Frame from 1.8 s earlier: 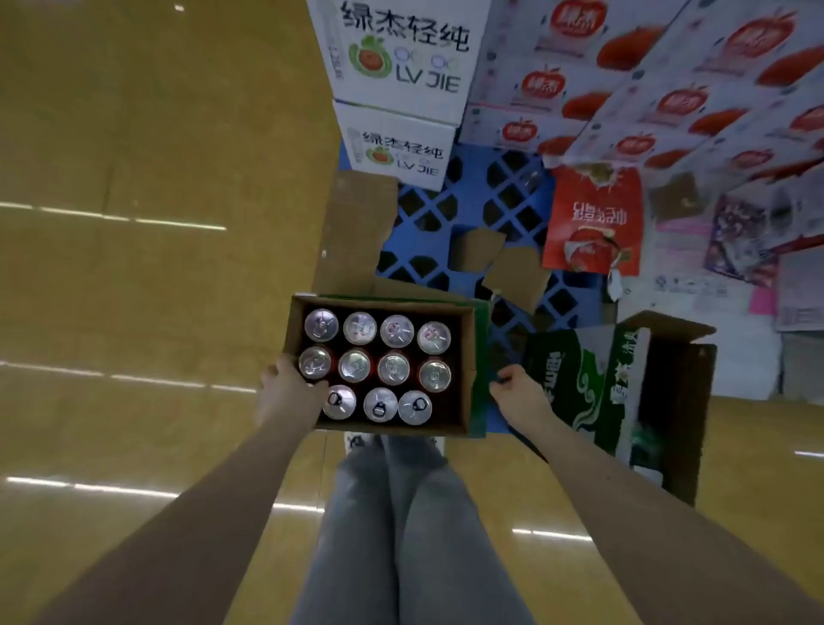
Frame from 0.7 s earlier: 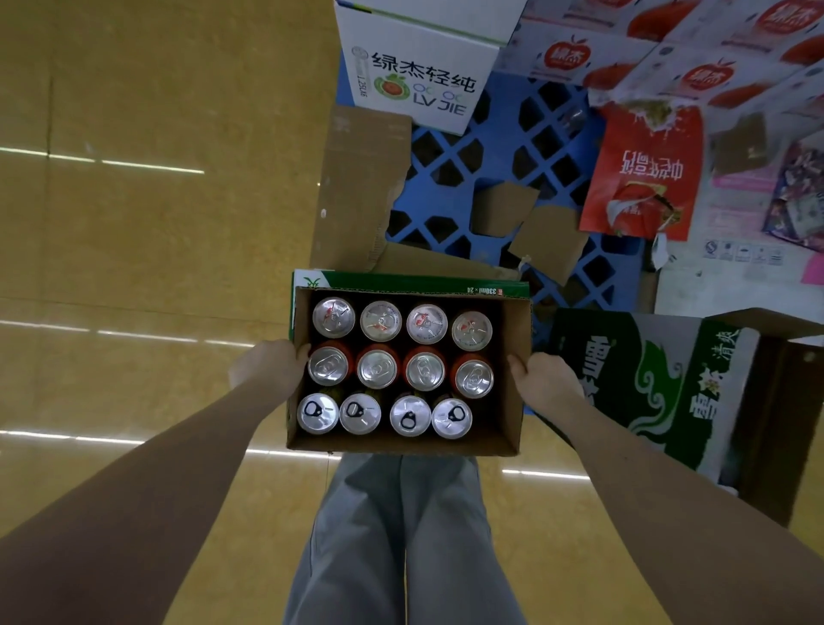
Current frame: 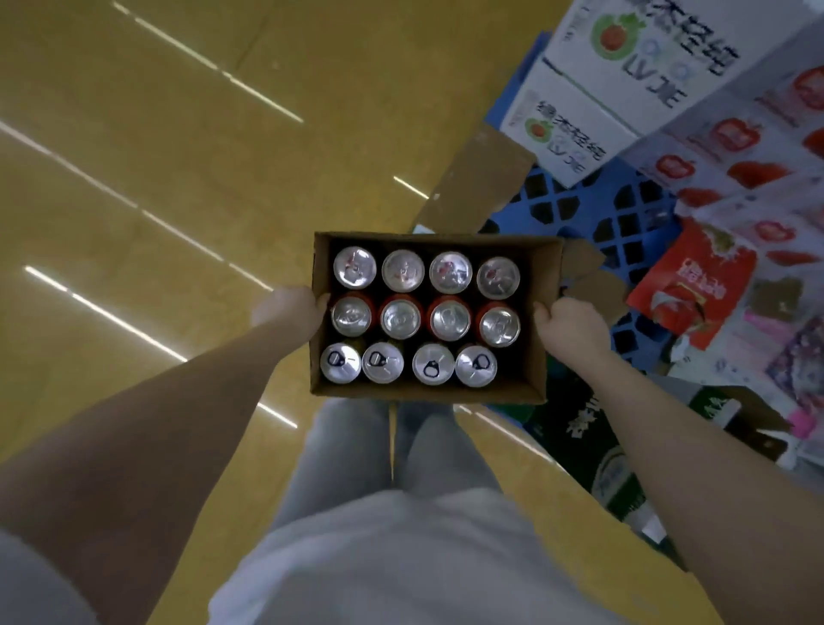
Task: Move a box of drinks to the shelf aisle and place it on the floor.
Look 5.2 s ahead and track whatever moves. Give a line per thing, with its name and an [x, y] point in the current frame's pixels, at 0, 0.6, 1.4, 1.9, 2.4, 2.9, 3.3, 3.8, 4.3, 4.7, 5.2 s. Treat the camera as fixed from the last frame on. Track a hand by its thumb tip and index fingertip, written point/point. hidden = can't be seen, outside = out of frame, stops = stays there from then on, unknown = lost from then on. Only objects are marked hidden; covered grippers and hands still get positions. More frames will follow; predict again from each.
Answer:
open cardboard box of drink cans: [431, 318] outside outside outside outside outside outside outside outside outside outside
slim colourful coconut drink can: [475, 366] [72, 265] outside outside outside outside outside outside outside outside outside
slim colourful coconut drink can: [433, 365] outside outside outside outside outside outside outside outside outside outside
slim colourful coconut drink can: [382, 363] outside outside outside outside outside outside outside outside outside outside
slim colourful coconut drink can: [340, 363] outside outside outside outside outside outside outside outside outside outside
left hand: [325, 288]/[302, 308] outside outside outside outside outside outside outside outside outside outside
right hand: [539, 301]/[551, 330] [37, 140]/[87, 154] outside outside outside outside outside outside outside outside outside

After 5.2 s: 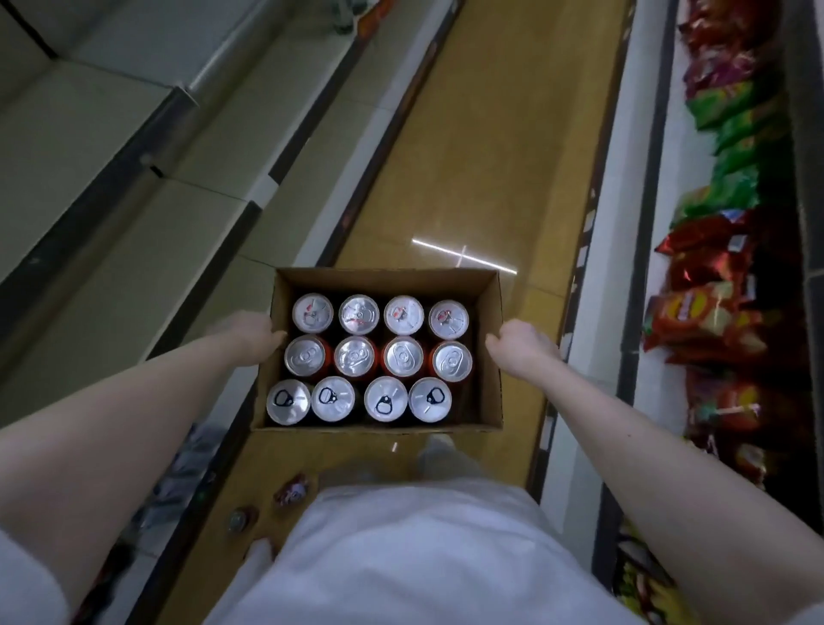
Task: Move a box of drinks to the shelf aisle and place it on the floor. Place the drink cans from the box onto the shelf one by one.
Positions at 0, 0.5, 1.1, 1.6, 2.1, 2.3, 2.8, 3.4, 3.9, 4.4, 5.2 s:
open cardboard box of drink cans: [381, 349] [403, 219] [439, 168] [435, 238] stops
slim colourful coconut drink can: [430, 399] [434, 263] [463, 206] [448, 263] [441, 264] [441, 264] [441, 263] [440, 260] [440, 260] [441, 260] [447, 236]
slim colourful coconut drink can: [386, 399] [398, 247] [437, 186] [432, 249] stops
slim colourful coconut drink can: [332, 399] [358, 242] [405, 180] [413, 244] stops
slim colourful coconut drink can: [287, 402] [324, 241] [379, 177] [396, 240] stops
left hand: [284, 327]/[262, 340] [326, 199]/[309, 210] [377, 153]/[363, 159] [397, 222]/[390, 225] [395, 230]/[387, 234] [396, 228]/[387, 232] [393, 229]/[387, 231] [422, 209]/[420, 209] [438, 245]/[436, 245] [438, 255]/[444, 252] [448, 241]/[448, 229]
right hand: [491, 332]/[499, 351] [491, 217]/[497, 234] [511, 171]/[516, 182] [481, 245]/[483, 252] [468, 248]/[470, 254] [468, 248]/[471, 254] [468, 247]/[469, 253] [460, 227]/[458, 228] [448, 255]/[449, 254] [448, 258]/[446, 256] [457, 232]/[452, 227]

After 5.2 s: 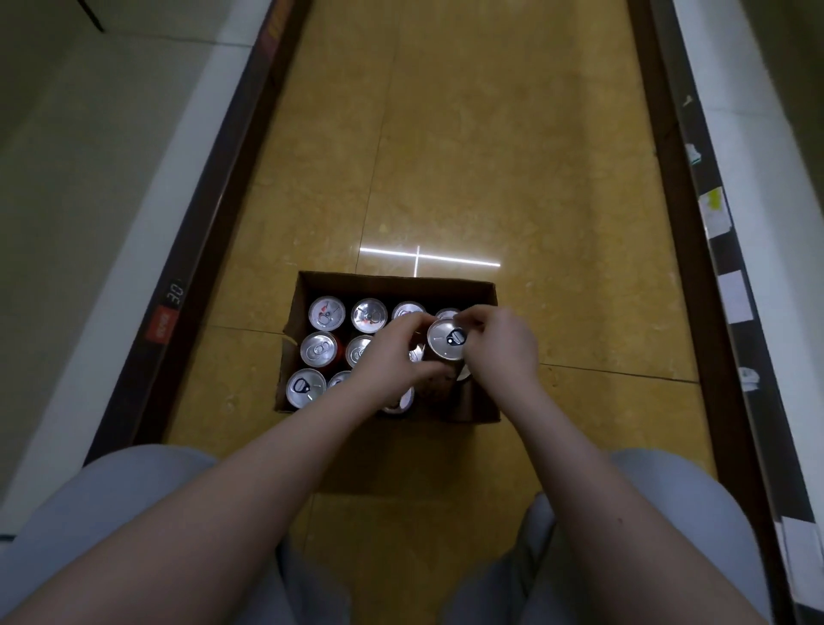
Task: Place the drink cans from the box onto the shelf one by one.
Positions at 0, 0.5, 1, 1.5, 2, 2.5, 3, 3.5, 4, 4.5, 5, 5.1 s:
slim colourful coconut drink can: [447, 350] [429, 266] [99, 199] hidden hidden hidden hidden hidden hidden hidden hidden hidden
left hand: [455, 367]/[442, 323] [426, 234]/[411, 207] [30, 85]/outside unknown
right hand: [473, 329]/[453, 313] [468, 224]/[438, 223] [125, 129]/[64, 102] unknown

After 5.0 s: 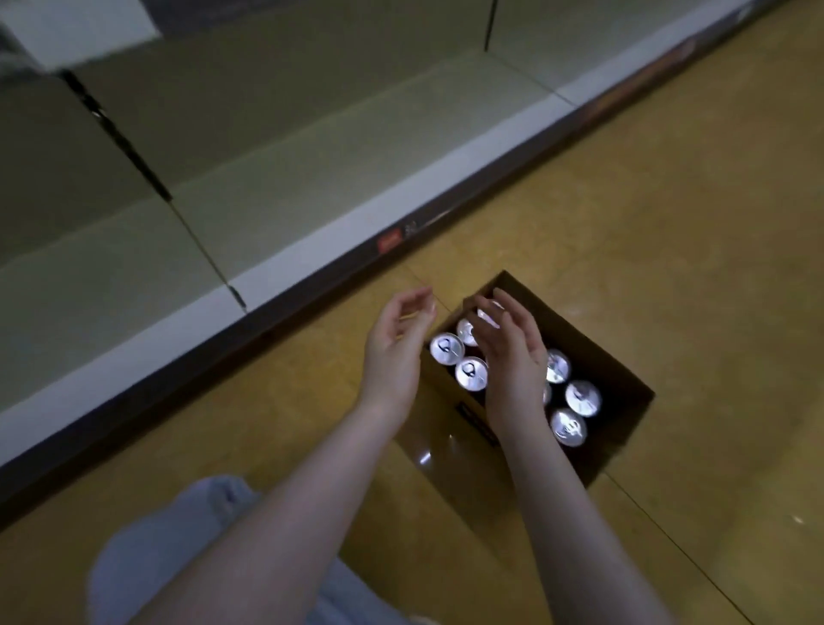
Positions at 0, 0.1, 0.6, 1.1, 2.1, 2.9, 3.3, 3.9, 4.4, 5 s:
slim colourful coconut drink can: [505, 406] [505, 406] [507, 408] [519, 405] [306, 292] hidden hidden hidden hidden hidden
left hand: [434, 300]/[437, 286] [455, 319]/[462, 309] [491, 338]/[497, 327] [493, 344]/[485, 327] [323, 263]/[301, 230] unknown
right hand: [498, 313]/[492, 292] [516, 334]/[511, 314] [510, 414]/[519, 415] [536, 411]/[533, 421] [335, 233]/[318, 239] unknown

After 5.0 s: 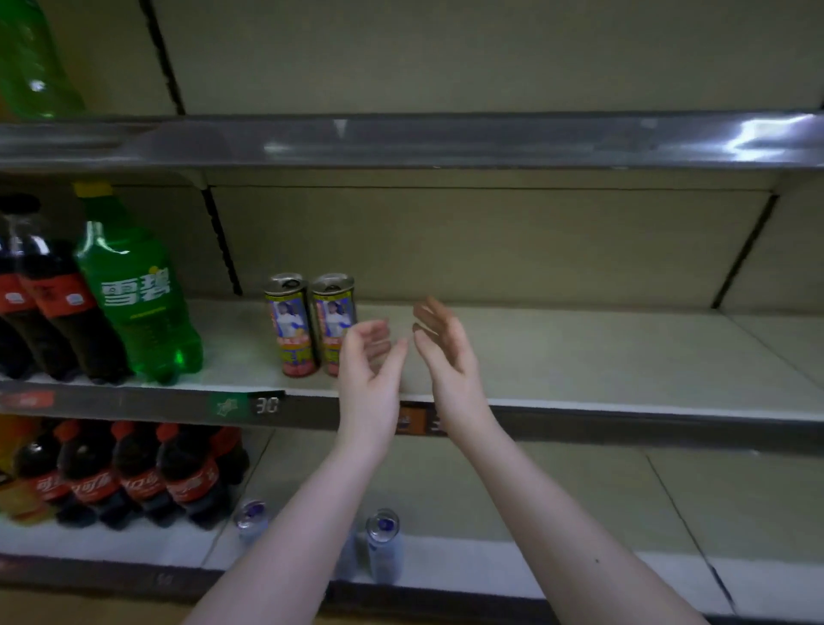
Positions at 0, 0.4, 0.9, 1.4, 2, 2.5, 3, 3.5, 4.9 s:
slim colourful coconut drink can: outside outside outside outside outside outside outside [762, 465] [384, 322]
left hand: [402, 338]/[390, 322] [716, 457]/[708, 432] outside outside outside outside outside [789, 416]/[709, 403] [372, 330]/[369, 301]
right hand: [417, 334]/[422, 299] [777, 477]/[769, 448] outside outside outside outside outside [747, 456]/[758, 415] [386, 319]/[397, 297]

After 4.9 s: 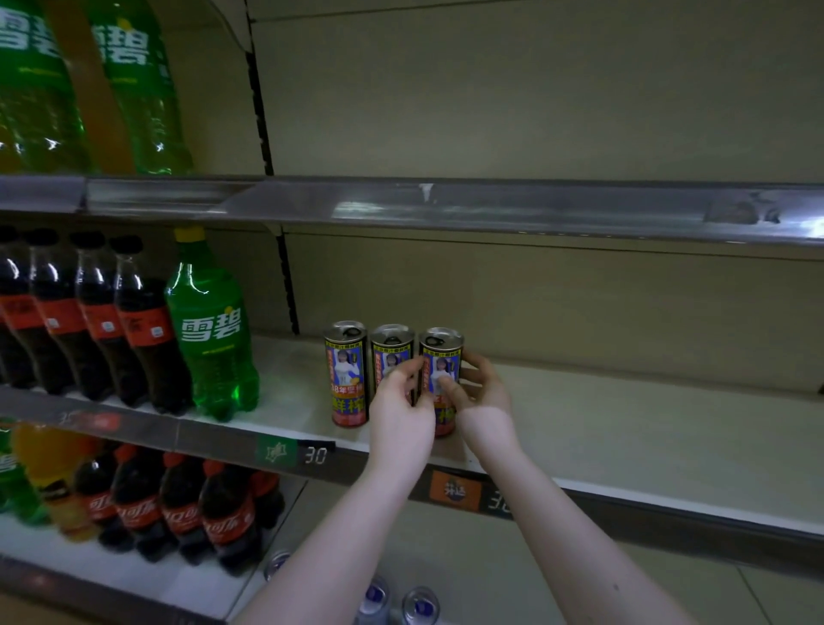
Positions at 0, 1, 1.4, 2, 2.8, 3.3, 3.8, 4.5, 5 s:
slim colourful coconut drink can: outside outside outside outside outside hidden hidden outside [577, 415]
left hand: [426, 387]/[425, 355] outside outside unknown
right hand: [440, 376]/[452, 352] outside outside unknown

